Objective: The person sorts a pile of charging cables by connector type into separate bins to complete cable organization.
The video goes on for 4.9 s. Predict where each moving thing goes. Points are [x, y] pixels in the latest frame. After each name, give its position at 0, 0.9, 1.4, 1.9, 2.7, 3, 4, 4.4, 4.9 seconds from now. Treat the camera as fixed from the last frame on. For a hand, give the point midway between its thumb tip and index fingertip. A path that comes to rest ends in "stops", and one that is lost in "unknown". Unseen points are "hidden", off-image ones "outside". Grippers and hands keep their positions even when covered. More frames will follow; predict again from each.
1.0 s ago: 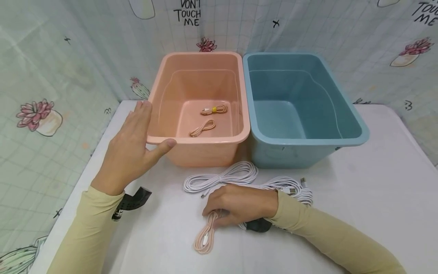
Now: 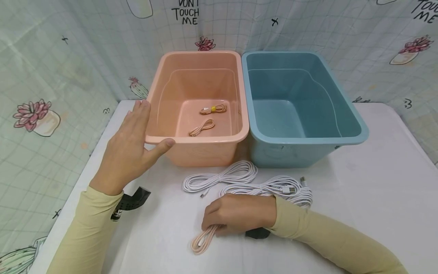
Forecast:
coiled pink charging cable: [214, 229] [208, 222] [208, 217] [209, 212] [214, 193] [213, 188] [212, 168] [209, 142] [207, 105]
right hand: [208, 233] [203, 225] [203, 222] [205, 216] [210, 196] [210, 192] [211, 171] [208, 145] [206, 108]

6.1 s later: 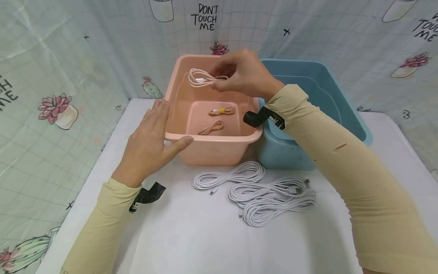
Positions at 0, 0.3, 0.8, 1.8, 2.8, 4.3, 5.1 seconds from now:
coiled pink charging cable: [211, 79] [210, 79] [206, 86] hidden hidden hidden hidden
right hand: [208, 81] [206, 82] [204, 88] [207, 94] [214, 95] [231, 183] [227, 183]

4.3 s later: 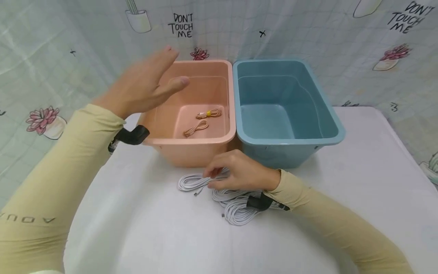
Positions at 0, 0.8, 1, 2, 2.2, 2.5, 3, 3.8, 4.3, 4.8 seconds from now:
left hand: [182, 63] [245, 68] [247, 76] [243, 84] stops

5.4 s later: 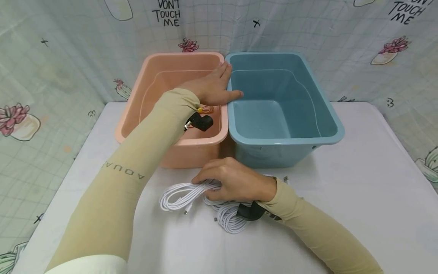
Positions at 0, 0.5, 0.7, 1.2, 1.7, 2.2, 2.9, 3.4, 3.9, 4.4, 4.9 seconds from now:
coiled white charging cable: [203, 187] [206, 183] [209, 182] [215, 182] [217, 181] [229, 166] [250, 97] [265, 66] [267, 58] [266, 60] [271, 65]
right hand: [198, 188] [204, 184] [206, 182] [213, 180] [216, 179] [227, 166] [250, 100] [263, 65] [266, 57] [265, 59] [269, 64]

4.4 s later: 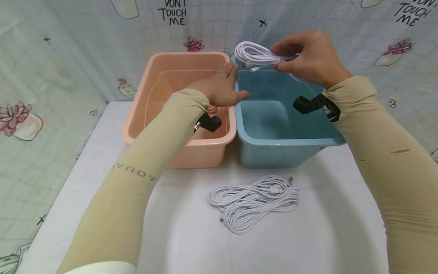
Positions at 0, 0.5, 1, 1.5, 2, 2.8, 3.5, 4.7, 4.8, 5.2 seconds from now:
coiled white charging cable: [276, 59] [280, 65] [277, 75] [272, 81] [267, 93] [266, 121] stops
right hand: [273, 59] [277, 64] [274, 73] [269, 80] [268, 82] [269, 78] [258, 87] [238, 177] [236, 184] [233, 191]

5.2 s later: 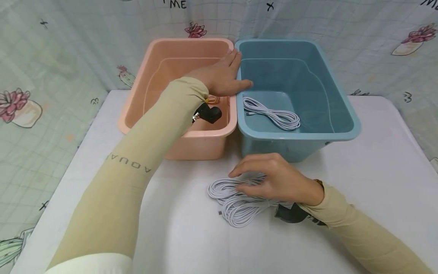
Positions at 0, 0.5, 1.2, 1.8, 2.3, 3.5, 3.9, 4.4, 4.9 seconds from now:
right hand: [233, 186] [235, 184] [236, 184] [238, 185] [240, 184] [242, 183] [241, 183] [243, 180] [244, 178]

